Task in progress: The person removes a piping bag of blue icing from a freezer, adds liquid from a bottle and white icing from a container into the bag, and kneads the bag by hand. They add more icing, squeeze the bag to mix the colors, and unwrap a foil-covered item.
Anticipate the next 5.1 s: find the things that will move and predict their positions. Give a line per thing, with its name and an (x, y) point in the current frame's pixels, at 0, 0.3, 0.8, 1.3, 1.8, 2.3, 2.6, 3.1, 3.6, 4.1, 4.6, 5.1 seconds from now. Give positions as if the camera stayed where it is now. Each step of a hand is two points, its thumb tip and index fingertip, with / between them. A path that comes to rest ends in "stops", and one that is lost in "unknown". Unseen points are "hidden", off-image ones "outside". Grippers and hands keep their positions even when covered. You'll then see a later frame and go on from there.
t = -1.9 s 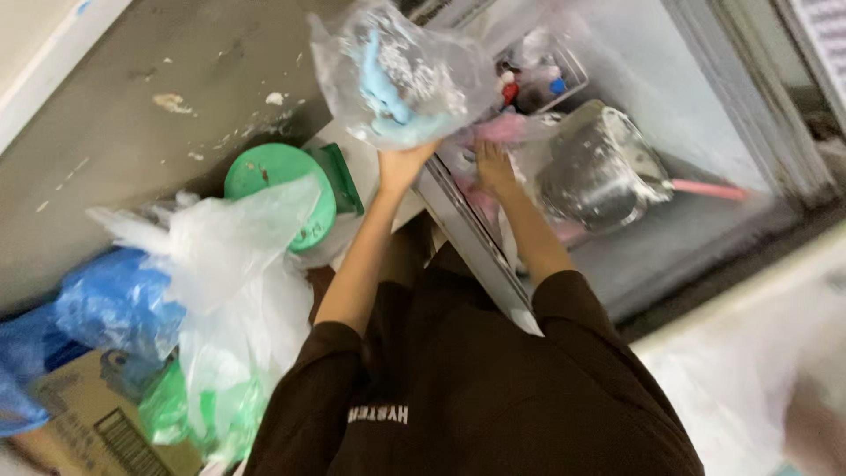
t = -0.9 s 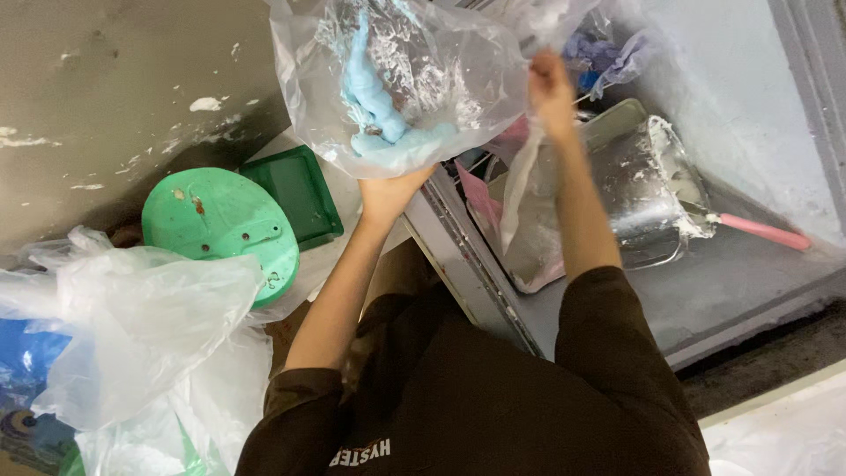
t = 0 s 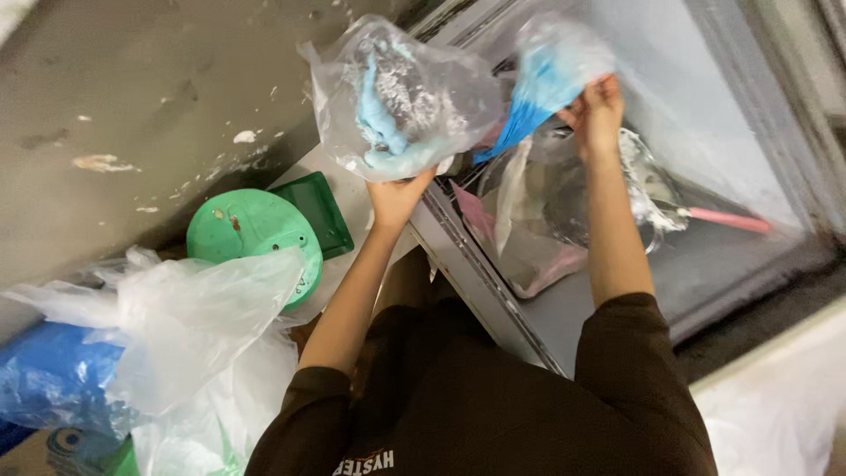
clear piping bag of white and pale blue icing: (397, 108) (409, 105) (431, 114) (459, 141) (576, 281) (569, 326) (595, 447) (560, 412) (430, 404) (616, 456) (546, 394) (565, 426)
nearly empty piping bag of bright blue icing: (545, 86) (681, 100) (800, 284) outside outside outside outside outside outside outside outside outside
left hand: (433, 164)/(420, 152) (436, 161)/(421, 148) (448, 166)/(430, 150) (471, 199)/(464, 173) (599, 346)/(587, 288) (573, 399)/(539, 328) (571, 465)/(565, 409) (543, 443)/(524, 369) (407, 464)/(354, 361) outside/(596, 407) (589, 364)/(619, 341) (628, 383)/(621, 388)
right hand: (588, 78)/(586, 75) (676, 154)/(632, 115) (770, 270)/(699, 286) outside outside outside outside outside outside outside/(751, 470) outside outside

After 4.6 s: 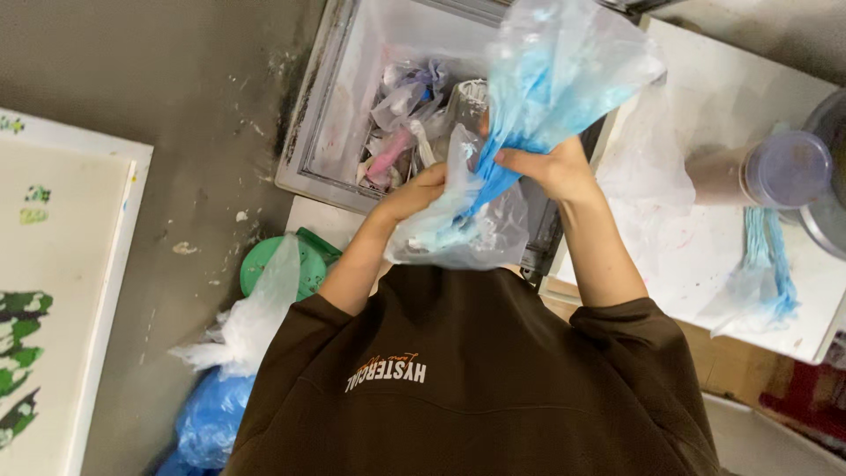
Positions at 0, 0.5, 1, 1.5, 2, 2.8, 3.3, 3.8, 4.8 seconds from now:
clear piping bag of white and pale blue icing: (456, 225) (479, 235) (532, 224) (467, 169) (452, 178) (518, 253) (463, 348) outside outside
nearly empty piping bag of bright blue icing: (535, 106) (537, 129) (583, 125) (661, 236) (735, 341) (743, 216) (743, 216) hidden hidden
left hand: (456, 190)/(472, 173) (485, 188)/(493, 196) (511, 193)/(505, 203) (434, 151)/(447, 158) (424, 150)/(438, 142) (489, 224)/(520, 213) (466, 440)/(420, 394) outside outside
right hand: (498, 160)/(495, 122) (564, 92)/(526, 127) (661, 51)/(630, 78) unknown

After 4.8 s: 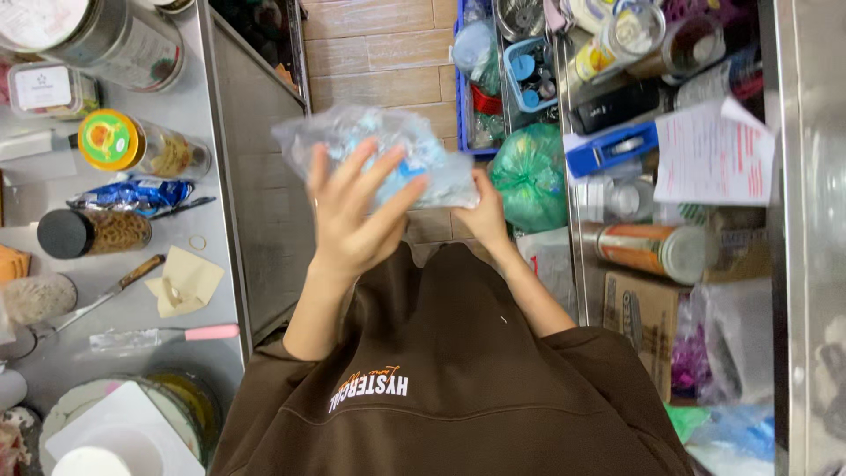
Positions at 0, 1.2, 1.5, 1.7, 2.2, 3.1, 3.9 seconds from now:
clear piping bag of white and pale blue icing: (390, 156) (236, 4) (253, 18) (252, 6) outside (360, 105) (395, 91)
green food coloring bottle: hidden outside outside outside outside (678, 13) outside
left hand: (396, 197)/(409, 186) (324, 19)/outside (318, 15)/outside (320, 8)/outside (347, 12)/outside (412, 122)/(388, 95) (428, 113)/(397, 89)
right hand: (449, 203)/(462, 175) outside outside outside outside (687, 43)/(649, 22) outside

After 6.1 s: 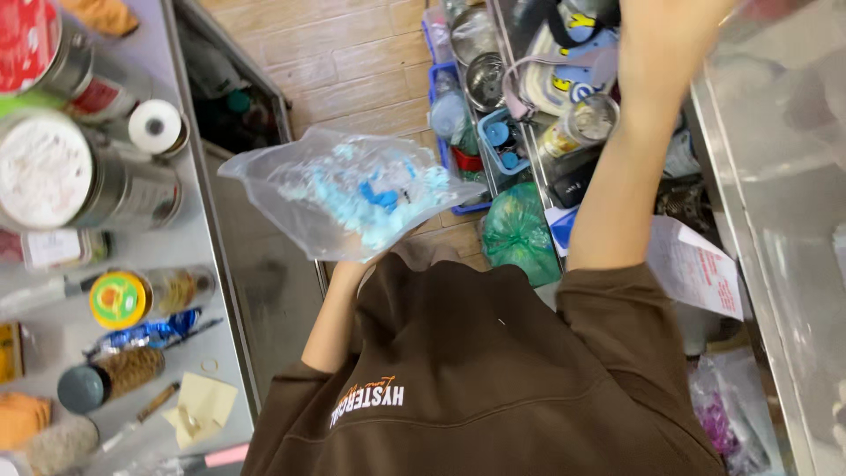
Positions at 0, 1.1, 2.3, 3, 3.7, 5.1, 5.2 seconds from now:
clear piping bag of white and pale blue icing: (354, 194) (363, 235) outside (221, 444) (215, 441) (182, 365) (177, 370)
left hand: (409, 229)/(387, 200) (407, 250)/(380, 221) outside outside (258, 429)/(236, 401) (185, 475)/outside outside
right hand: outside (433, 278)/(419, 200) outside/(235, 472) (175, 435)/(151, 393) (129, 470)/outside (152, 231)/(176, 279) (158, 226)/(180, 275)

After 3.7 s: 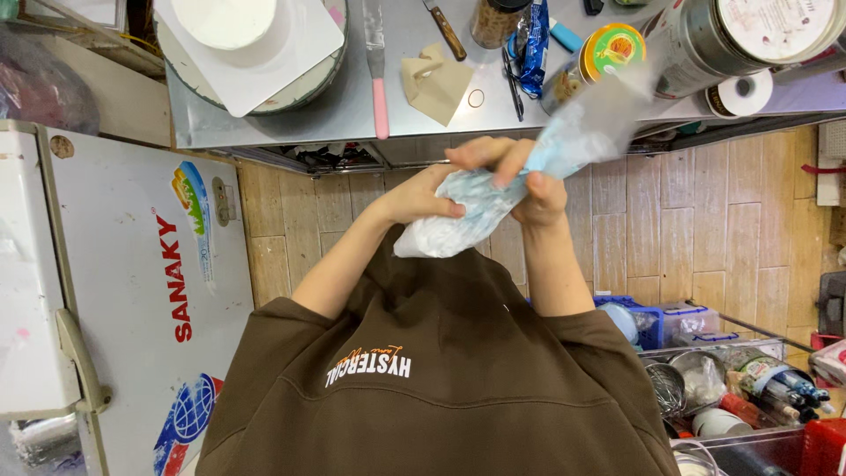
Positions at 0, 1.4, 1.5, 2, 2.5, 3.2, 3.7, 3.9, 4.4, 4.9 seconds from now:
clear piping bag of white and pale blue icing: (486, 196) (591, 191) (593, 192) (513, 199) (512, 199) (536, 211) (537, 209) (473, 228) (530, 233) (539, 184)
left hand: (463, 213)/(483, 180) (473, 173)/(468, 164) (464, 166)/(455, 161) (515, 259)/(525, 215) (520, 252)/(522, 194) (486, 246)/(497, 197) (482, 255)/(479, 228) (468, 222)/(482, 198) (524, 289)/(528, 258) (525, 237)/(543, 183)
right hand: (546, 171)/(498, 175) (743, 188)/(682, 200) (751, 201)/(688, 208) (560, 182)/(537, 135) (564, 176)/(542, 122) (624, 212)/(563, 178) (625, 194)/(563, 135) (490, 232)/(453, 203) (575, 187)/(554, 138) (594, 191)/(587, 129)

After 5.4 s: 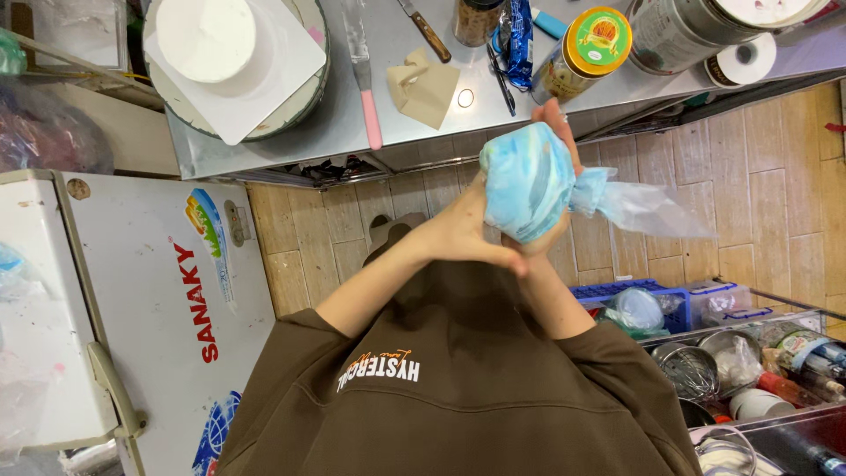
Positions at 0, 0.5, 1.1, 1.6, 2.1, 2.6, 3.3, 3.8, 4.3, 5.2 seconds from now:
clear piping bag of white and pale blue icing: (531, 182) (573, 186) (501, 205) (544, 175) (501, 187) (538, 202) (535, 177) (547, 196) (503, 168) (520, 189)
left hand: (521, 260)/(528, 166) (499, 248)/(497, 216) (491, 242)/(500, 185) (484, 228)/(492, 189) (510, 241)/(509, 193) (539, 260)/(539, 226) (533, 244)/(532, 148) (513, 260)/(523, 231) (507, 213)/(511, 185) (513, 220)/(502, 154)
right hand: (559, 180)/(566, 123) (707, 168)/(690, 95) (546, 198)/(493, 142) (623, 162)/(590, 101) (539, 176)/(514, 122) (580, 169)/(563, 117) (589, 170)/(574, 116) (638, 145)/(600, 98) (552, 172)/(533, 122) (605, 120)/(575, 146)

